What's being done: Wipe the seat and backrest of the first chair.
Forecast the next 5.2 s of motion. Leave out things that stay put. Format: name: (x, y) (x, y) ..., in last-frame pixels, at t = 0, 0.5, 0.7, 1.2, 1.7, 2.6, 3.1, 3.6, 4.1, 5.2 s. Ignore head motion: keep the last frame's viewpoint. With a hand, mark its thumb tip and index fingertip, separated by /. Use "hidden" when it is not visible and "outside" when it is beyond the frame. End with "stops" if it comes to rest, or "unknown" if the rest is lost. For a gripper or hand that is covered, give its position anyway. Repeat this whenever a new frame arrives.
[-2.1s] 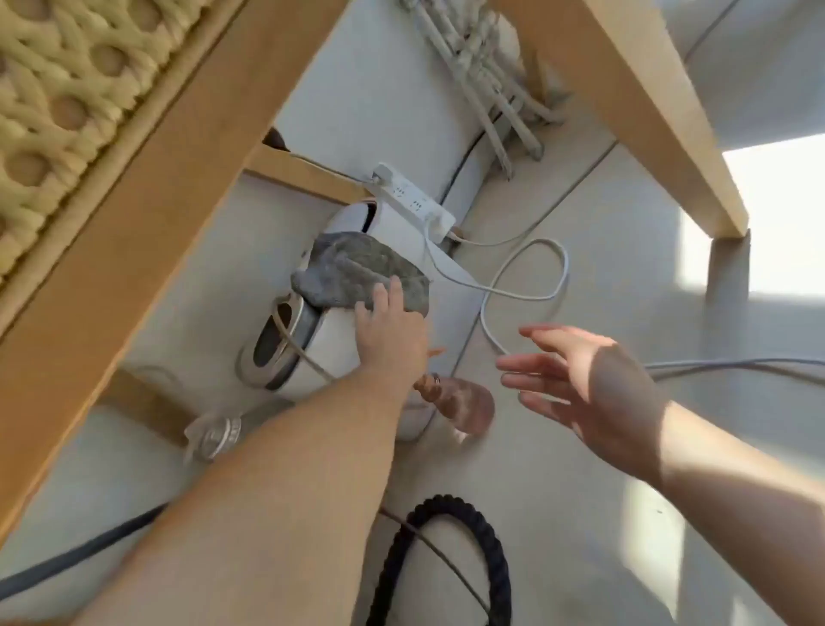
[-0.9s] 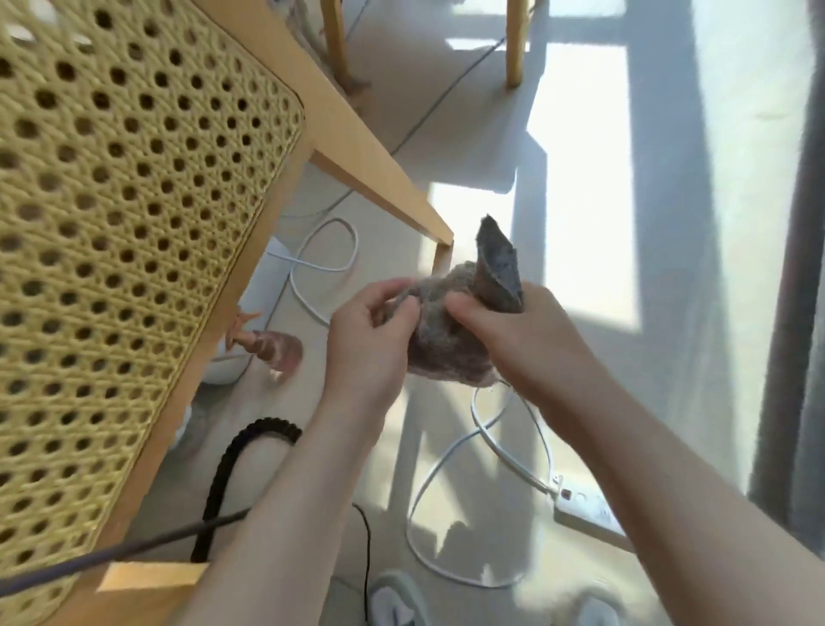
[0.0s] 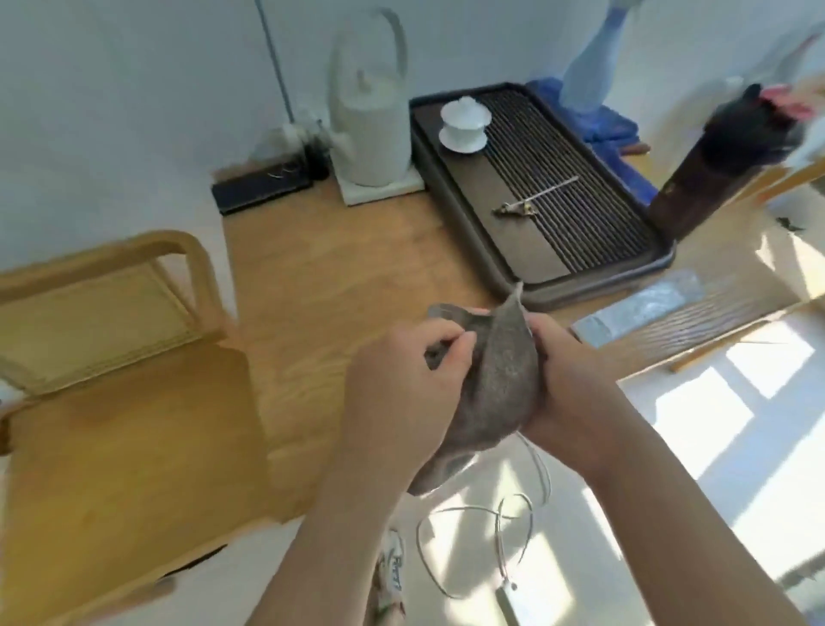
gray cleaning cloth: (492, 381) outside outside outside outside outside (19, 576) (38, 565) (61, 567) (49, 582)
left hand: (474, 330)/(476, 339) outside unknown
right hand: (498, 314)/(451, 323) (5, 620)/outside outside outside outside (8, 592)/(1, 610) (34, 597)/(41, 570) outside (34, 579)/(32, 541) (40, 602)/(42, 553)

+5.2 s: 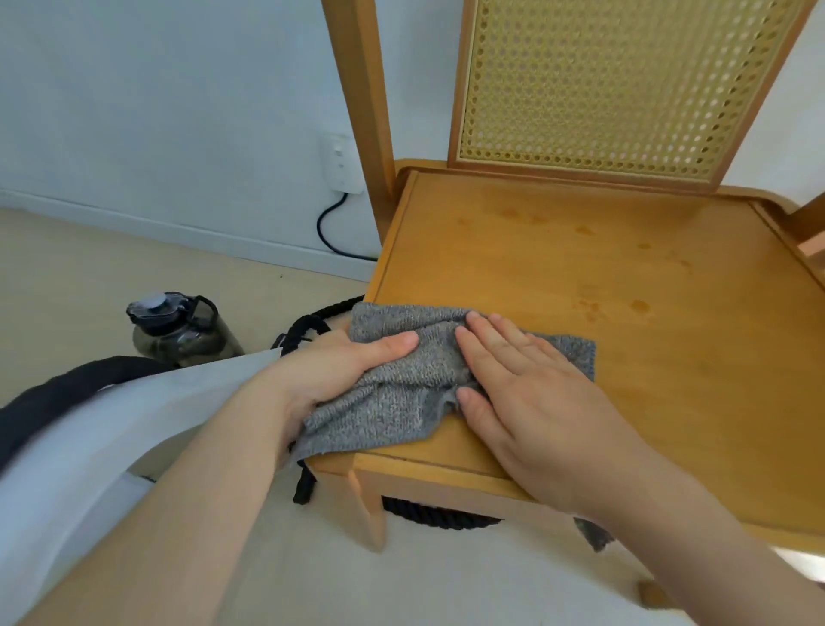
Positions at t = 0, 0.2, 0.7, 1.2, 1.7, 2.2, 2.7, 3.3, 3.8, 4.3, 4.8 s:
gray cleaning cloth: (432, 374) (402, 438) (433, 564) (594, 546) (635, 566) (549, 548) (677, 531) (538, 437) (555, 373) (509, 325) (383, 385)
left hand: (423, 340)/(415, 337) (411, 393)/(408, 379) (420, 517)/(382, 400) (601, 518)/(576, 428) (635, 525)/(594, 424) (400, 493)/(354, 471) (406, 624)/(380, 579) (441, 478)/(397, 404) (432, 455)/(366, 371) (374, 433)/(351, 387) (382, 435)/(365, 398)
right hand: (462, 387)/(451, 315) (400, 447)/(413, 365) (452, 577)/(472, 478) (629, 541)/(605, 435) outside/(647, 487) (528, 576)/(508, 453) (721, 539)/(671, 442) (539, 426)/(549, 352) (559, 373)/(564, 314) (498, 320)/(497, 273) (373, 409)/(368, 343)

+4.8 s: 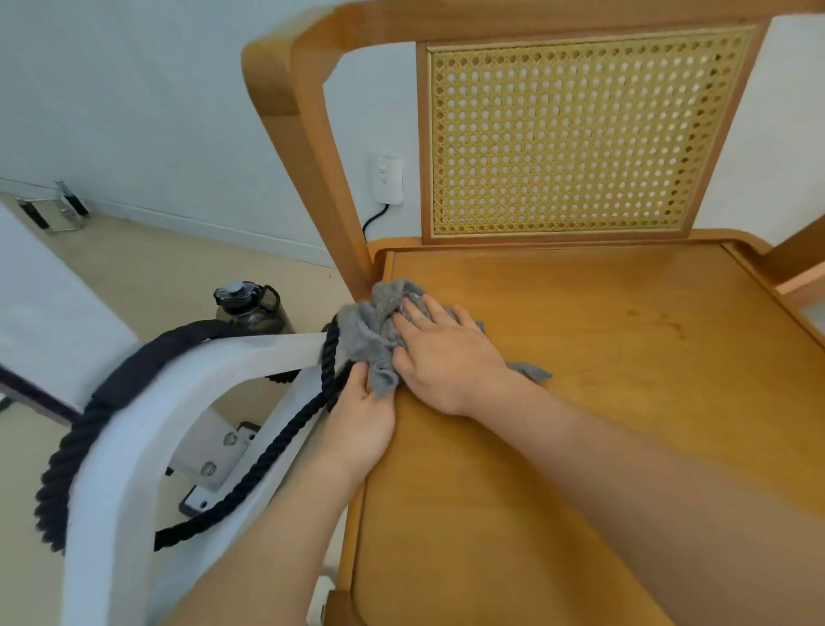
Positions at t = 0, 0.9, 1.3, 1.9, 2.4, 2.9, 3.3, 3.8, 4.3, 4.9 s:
gray cleaning cloth: (402, 332) (425, 306) (525, 292) (476, 411) (486, 419) (520, 433) (578, 374) (532, 350) (536, 312) (632, 294)
left hand: (398, 360)/(389, 341) (395, 400)/(392, 375) (394, 400)/(395, 388) (416, 364)/(392, 354) (400, 363)/(377, 360) (401, 372)/(382, 360) (397, 376)/(377, 370) (401, 380)/(367, 359) (417, 390)/(409, 341) (453, 380)/(417, 331)
right hand: (394, 344)/(394, 304) (416, 306)/(429, 282) (531, 294)/(547, 281) (488, 422)/(450, 371) (484, 437)/(446, 386) (507, 443)/(501, 380) (537, 374)/(552, 329) (506, 345)/(518, 311) (510, 313)/(537, 287) (623, 302)/(650, 272)

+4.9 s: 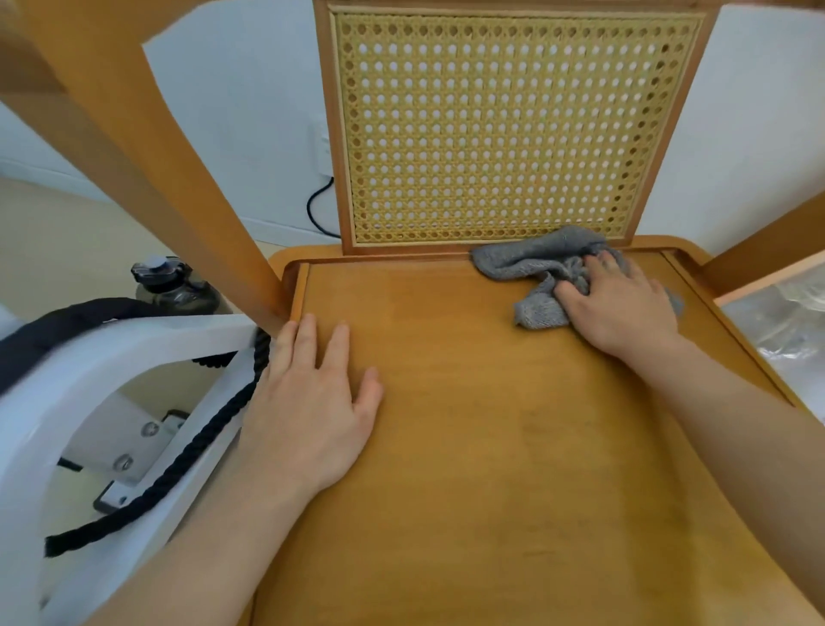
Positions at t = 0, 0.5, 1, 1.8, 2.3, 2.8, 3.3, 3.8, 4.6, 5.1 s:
gray cleaning cloth: (565, 274) (580, 290) (641, 289) (720, 506) (795, 566) (681, 620) outside (327, 561) (307, 436) (303, 335)
left hand: (374, 361)/(340, 309) (371, 362)/(344, 312) (370, 363)/(343, 317) (706, 504)/(689, 445) (816, 613)/(742, 498) (669, 588)/(621, 499) outside/(381, 500) (258, 511)/(302, 503) (281, 419)/(299, 451) (247, 297)/(223, 228)
right hand: (555, 281)/(583, 252) (572, 296)/(590, 259) (634, 300)/(674, 268) (701, 516)/(732, 435) (810, 586)/outside outside/(695, 535) outside/(424, 565) outside/(272, 473) (216, 496)/(275, 369) (285, 276)/(268, 312)

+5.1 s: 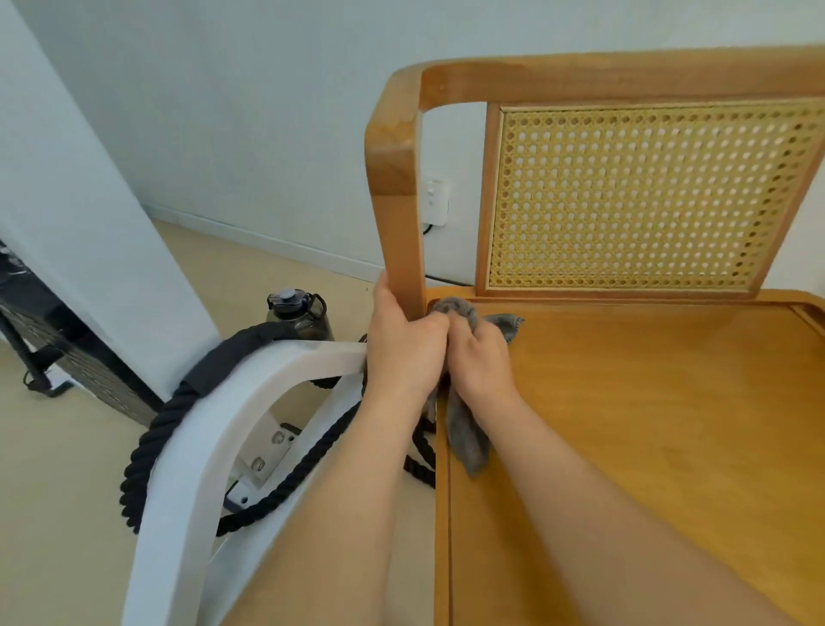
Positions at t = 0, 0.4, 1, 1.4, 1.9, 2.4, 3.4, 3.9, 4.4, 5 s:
gray cleaning cloth: (464, 361) (435, 247) (435, 246) (413, 125) (408, 78) (503, 100) (510, 101) (717, 98) (544, 127) (703, 165)
left hand: (437, 328)/(412, 273) (431, 271)/(418, 243) (465, 269)/(439, 212) (368, 102)/(427, 100) (343, 95)/(387, 97) (370, 107)/(390, 105) (416, 103)/(403, 90) stops
right hand: (451, 312)/(439, 341) (427, 194)/(411, 191) (435, 180)/(407, 180) (370, 51)/(328, 36) (325, 83)/(335, 132) (469, 42)/(482, 73) (510, 41)/(527, 86) (719, 35)/(714, 70) (504, 158)/(508, 82) (663, 156)/(730, 118)

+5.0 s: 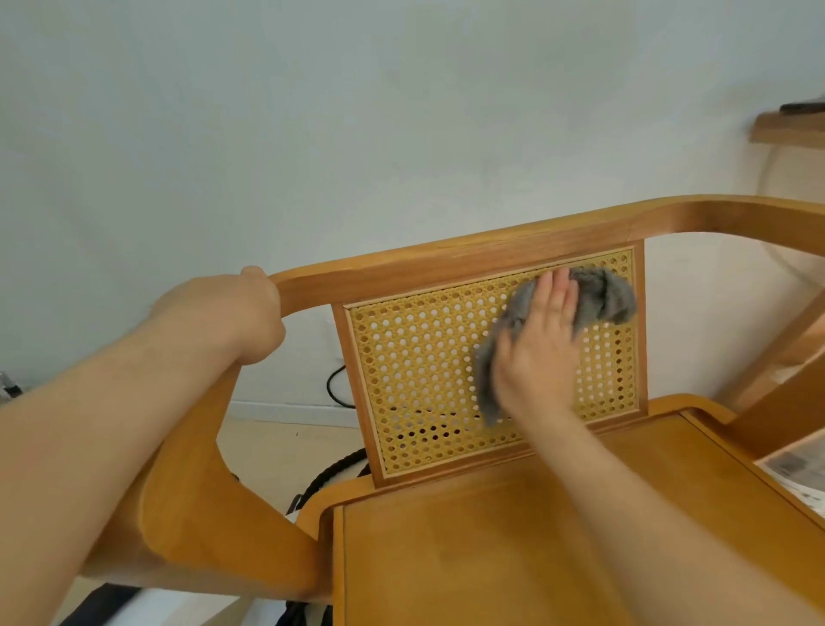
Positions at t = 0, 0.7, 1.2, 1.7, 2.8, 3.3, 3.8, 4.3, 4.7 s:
gray cleaning cloth: (548, 316) (603, 312) (394, 380) (589, 322) (496, 310) (636, 399) (574, 343) (521, 304) (507, 355)
left hand: (255, 310)/(241, 296) (262, 314)/(245, 290) (185, 372)/(181, 316) (519, 344)/(519, 271) (452, 229)/(432, 274) (460, 228)/(437, 275) (459, 230)/(439, 277) (456, 230)/(430, 273) (459, 229)/(427, 266)
right hand: (511, 313)/(555, 273) (556, 300)/(591, 263) (391, 409)/(347, 357) (595, 306)/(618, 261) (488, 350)/(477, 299) (612, 401)/(669, 369) (555, 367)/(558, 314) (509, 343)/(512, 283) (485, 399)/(481, 339)

